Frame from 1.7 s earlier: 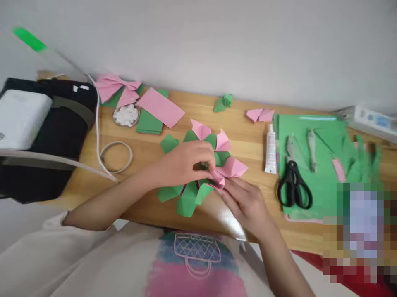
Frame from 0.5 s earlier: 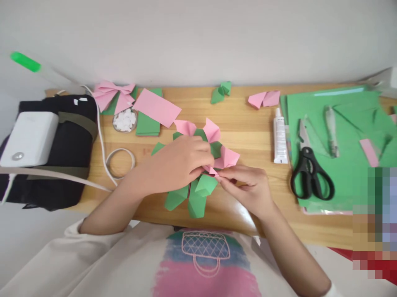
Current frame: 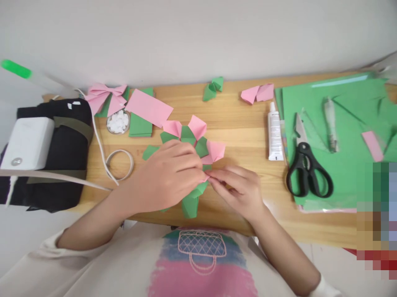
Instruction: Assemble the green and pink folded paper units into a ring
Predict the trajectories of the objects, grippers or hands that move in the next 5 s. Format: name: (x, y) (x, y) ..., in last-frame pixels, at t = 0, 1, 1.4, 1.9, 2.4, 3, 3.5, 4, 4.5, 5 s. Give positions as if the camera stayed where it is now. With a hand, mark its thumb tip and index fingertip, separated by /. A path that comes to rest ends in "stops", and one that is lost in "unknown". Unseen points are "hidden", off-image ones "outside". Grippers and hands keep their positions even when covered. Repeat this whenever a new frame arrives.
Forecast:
green and pink origami ring: (185, 163) (185, 168) (184, 169) (183, 169) (182, 171) (184, 176) (189, 177) (189, 182) (183, 182) (177, 179)
left hand: (203, 178)/(199, 185) (201, 170)/(199, 172) (195, 175)/(196, 180) (196, 174)/(193, 180) (195, 173)/(195, 177) (206, 171)/(200, 173) (206, 175)/(199, 182) (208, 182)/(201, 184) (192, 190)/(200, 197) (190, 184)/(198, 189)
right hand: (210, 178)/(206, 176) (211, 177)/(204, 175) (207, 183)/(201, 182) (207, 182)/(201, 182) (206, 184)/(197, 180) (211, 175)/(208, 175) (217, 167)/(217, 169) (208, 183)/(211, 181) (226, 183)/(222, 172) (210, 177)/(198, 165)

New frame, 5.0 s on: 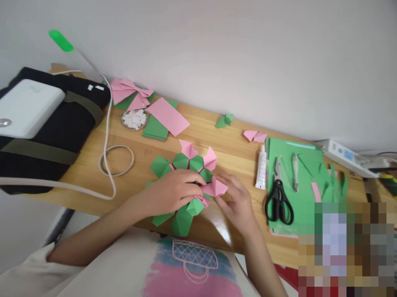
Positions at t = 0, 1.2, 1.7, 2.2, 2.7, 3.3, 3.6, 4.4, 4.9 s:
green and pink origami ring: (186, 186) (179, 187) (179, 186) (203, 190) (206, 194) (208, 194) (207, 197) stops
left hand: (199, 193)/(202, 198) (197, 194)/(201, 196) (195, 191)/(194, 196) (216, 198)/(214, 205) (216, 198)/(216, 202) (218, 203)/(219, 205) (218, 205)/(220, 211) (186, 158)/(191, 152) (192, 161)/(193, 159)
right hand: (215, 190)/(209, 178) (211, 185)/(204, 184) (206, 187)/(202, 188) (234, 199)/(232, 205) (224, 214)/(226, 210) (222, 210)/(225, 202) (220, 211)/(222, 205) (228, 214)/(225, 216) (230, 211)/(230, 216)

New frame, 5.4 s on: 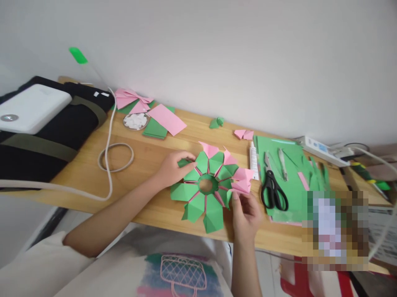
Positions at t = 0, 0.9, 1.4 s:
right hand: (233, 194)/(232, 195) (239, 190)/(239, 184) (234, 192)/(237, 179)

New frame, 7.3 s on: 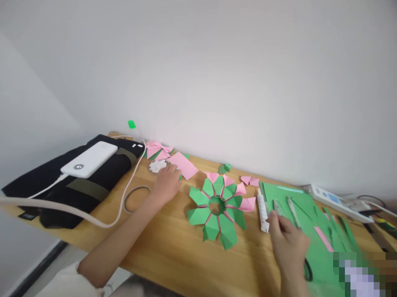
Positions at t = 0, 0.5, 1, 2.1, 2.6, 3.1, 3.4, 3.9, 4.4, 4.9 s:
pink folded paper unit: (254, 181) (254, 181) (254, 181) (254, 181) (254, 181) (261, 182) (266, 182) (266, 230) (259, 252) (256, 256)
thin white tape roll: (138, 199) (138, 199) (138, 199) (138, 199) (138, 199) (138, 199) (138, 199) (138, 199) (138, 200) (132, 212)
left hand: (179, 180)/(182, 177) (189, 178)/(189, 175) (178, 159)/(181, 159) (171, 172)/(175, 174) (167, 177)/(179, 172) (169, 200)/(184, 194) (168, 210)/(181, 206) (155, 175)/(157, 176) (146, 200)/(143, 200) (137, 221)/(147, 215)
right hand: (269, 211)/(267, 226) (269, 216)/(264, 227) (276, 216)/(267, 228) unknown

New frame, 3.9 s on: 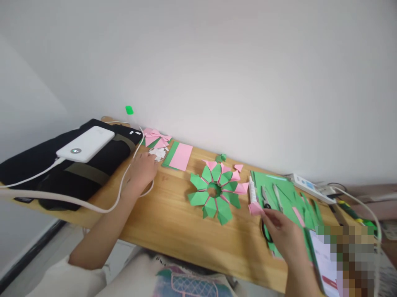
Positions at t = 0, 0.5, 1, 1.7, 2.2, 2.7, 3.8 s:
pink folded paper unit: (256, 209) (248, 226) (246, 229) stops
thin white tape roll: (141, 185) (140, 185) (135, 196) (203, 275) (212, 258) (207, 245) (204, 249)
left hand: (155, 163)/(156, 163) (147, 185)/(144, 186) (140, 203)/(149, 199) (198, 287)/(204, 263) (211, 280)/(217, 278) (206, 260)/(207, 268) (206, 253)/(209, 268)
right hand: (259, 212)/(259, 214) (253, 232)/(251, 227) (253, 238)/(257, 253) (212, 249)/(203, 243) (223, 255)/(221, 230) (217, 261)/(211, 254) (214, 257)/(208, 258)

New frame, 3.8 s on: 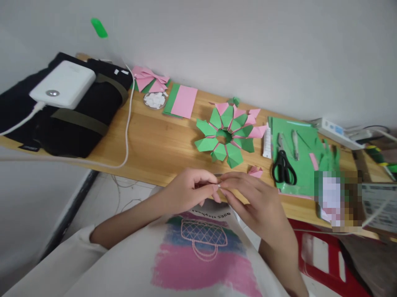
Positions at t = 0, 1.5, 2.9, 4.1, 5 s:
green and pink origami ring: (225, 136) (225, 136) (229, 134) (225, 140) (225, 147)
thin white tape roll: (215, 183) (212, 178) (152, 135) stops
left hand: (217, 187)/(220, 198) (204, 178)/(209, 189) (232, 134)/(233, 130) (230, 163)/(228, 162) (241, 168)/(237, 170)
right hand: (226, 190)/(219, 190) (227, 200)/(222, 200) (252, 150)/(266, 137) (236, 166)/(251, 136) (243, 174)/(277, 158)

